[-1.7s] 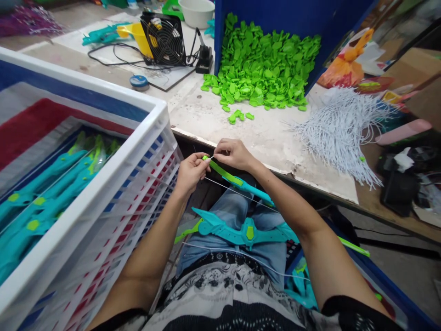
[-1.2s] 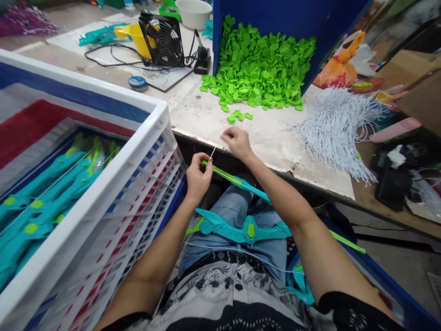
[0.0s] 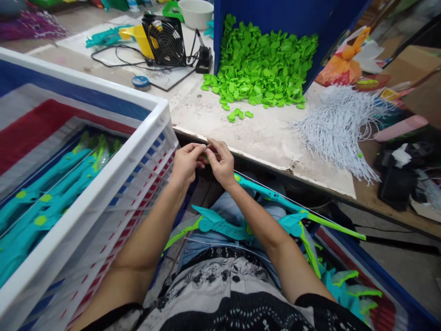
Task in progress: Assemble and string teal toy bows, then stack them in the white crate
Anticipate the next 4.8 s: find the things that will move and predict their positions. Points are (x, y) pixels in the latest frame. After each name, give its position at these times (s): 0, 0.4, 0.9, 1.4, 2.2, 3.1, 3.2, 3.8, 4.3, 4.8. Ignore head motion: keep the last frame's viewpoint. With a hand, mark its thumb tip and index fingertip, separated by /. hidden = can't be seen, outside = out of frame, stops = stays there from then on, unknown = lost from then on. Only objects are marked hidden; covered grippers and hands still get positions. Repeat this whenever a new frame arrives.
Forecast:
teal toy bow with green tips: (247, 232) (247, 232) (247, 232) (247, 232) (248, 225) (236, 236) (240, 237) (244, 239) (244, 238) (239, 248)
white bow string: (276, 192) (276, 190) (271, 208) (267, 215) (219, 185) stops
white bow string: (234, 246) (234, 246) (234, 246) (234, 246) hidden (224, 253) (218, 269) (218, 272) (219, 270) (220, 270)
left hand: (207, 146)/(205, 149) (212, 151)/(213, 150) (217, 156)/(214, 159) (216, 159)/(215, 160) (195, 241)/(193, 250) (188, 223)/(187, 225) (172, 220)/(170, 225) (179, 209)/(179, 206) (181, 208)/(181, 206) (182, 208)/(183, 209)
right hand: (209, 149)/(203, 143) (213, 148)/(210, 151) (220, 156)/(218, 160) (217, 158)/(217, 161) (183, 226)/(178, 222) (192, 222)/(186, 212) (198, 219)/(192, 209) (208, 211)/(202, 202) (208, 213)/(202, 203) (189, 203)/(185, 199)

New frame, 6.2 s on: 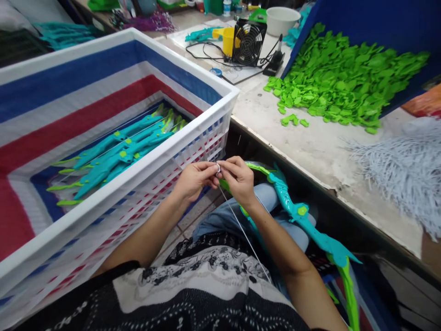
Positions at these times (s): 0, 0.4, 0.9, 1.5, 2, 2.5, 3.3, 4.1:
teal toy bow with green tips: (255, 228) (262, 233) (261, 238) (285, 251) (285, 263) (295, 310) (282, 275) (295, 221)
white bow string: (243, 184) (243, 184) (243, 184) (243, 184) (243, 184) (243, 184) (243, 184) (244, 206)
white bow string: (243, 232) (244, 233) (237, 239) (248, 260) (246, 276) outside (270, 325) (271, 234)
left hand: (222, 167)/(221, 170) (223, 170)/(224, 171) (225, 178)/(226, 179) (224, 185)/(225, 174) (279, 274)/(282, 253) outside (286, 311)/(302, 296) (293, 225)/(303, 198)
right hand: (223, 168)/(216, 163) (224, 169)/(219, 168) (227, 175)/(225, 178) (268, 196)/(264, 193) outside outside outside (330, 294)/(350, 284)

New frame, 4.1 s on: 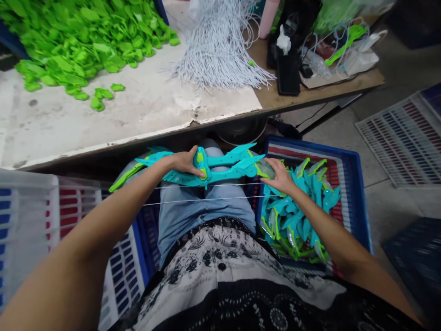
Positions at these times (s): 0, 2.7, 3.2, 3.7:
teal toy bow with green tips: (201, 156) outside outside outside
teal toy bow with green tips: (203, 173) outside outside outside
white crate with striped lining: (59, 234) outside outside outside
left hand: (205, 176)/(197, 146) outside outside outside
right hand: (260, 179)/(263, 160) outside outside outside

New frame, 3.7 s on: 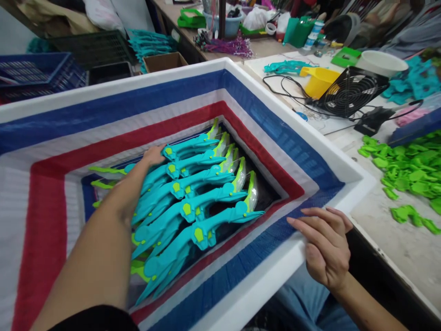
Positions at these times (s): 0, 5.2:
white crate with striped lining: (179, 193) (282, 205)
left hand: (170, 155)/(167, 145) outside
right hand: (310, 241)/(287, 220) outside

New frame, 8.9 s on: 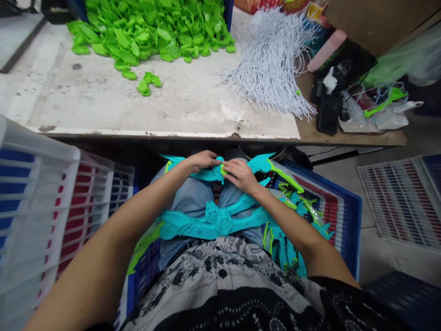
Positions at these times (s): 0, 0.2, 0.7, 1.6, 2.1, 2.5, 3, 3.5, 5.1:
teal toy bow with green tips: (219, 170) (219, 171) (219, 168) (219, 170) (228, 171) (228, 176) (228, 179) (228, 175) (219, 166)
small green plastic cap: hidden hidden hidden (181, 84) (229, 118) (229, 143) (229, 179) (228, 182) (220, 163)
left hand: (226, 164)/(220, 165) (226, 160)/(221, 163) (226, 166)/(219, 166) (215, 178)/(223, 162) (230, 171)/(225, 172) (228, 174)/(227, 175) (231, 172)/(230, 175) (231, 178)/(225, 174) (225, 181)/(229, 167)
right hand: (223, 176)/(220, 170) (220, 174)/(218, 169) (219, 175)/(220, 155) (183, 88)/(178, 85) (232, 121)/(230, 117) (230, 149)/(224, 138) (230, 184)/(226, 181) (225, 185)/(229, 166) (279, 119)/(280, 118)

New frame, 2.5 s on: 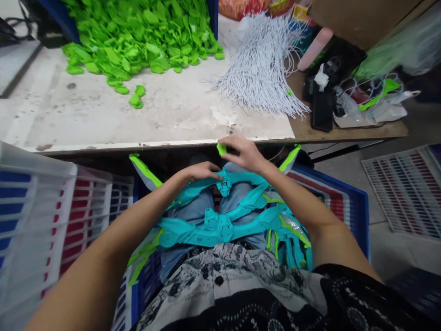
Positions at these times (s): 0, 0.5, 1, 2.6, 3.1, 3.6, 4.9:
teal toy bow with green tips: (224, 181) (224, 184) (225, 180) (214, 172) (213, 172) (215, 172) (209, 173)
small green plastic cap: (221, 149) (226, 184) (225, 187) (215, 169) (214, 170) (216, 170) hidden
white bow string: hidden hidden hidden (278, 110) (304, 162) (293, 164) (242, 205)
left hand: (224, 180)/(223, 180) (227, 177)/(226, 180) (228, 183)/(222, 179) (221, 186)/(224, 172) (285, 183)/(282, 183) (301, 190)/(298, 192) (184, 192)/(185, 194)
right hand: (223, 154)/(217, 144) (226, 189)/(222, 187) (222, 190)/(225, 171) (272, 121)/(273, 120) (309, 186)/(307, 186) (302, 188)/(299, 187) (200, 181)/(188, 171)

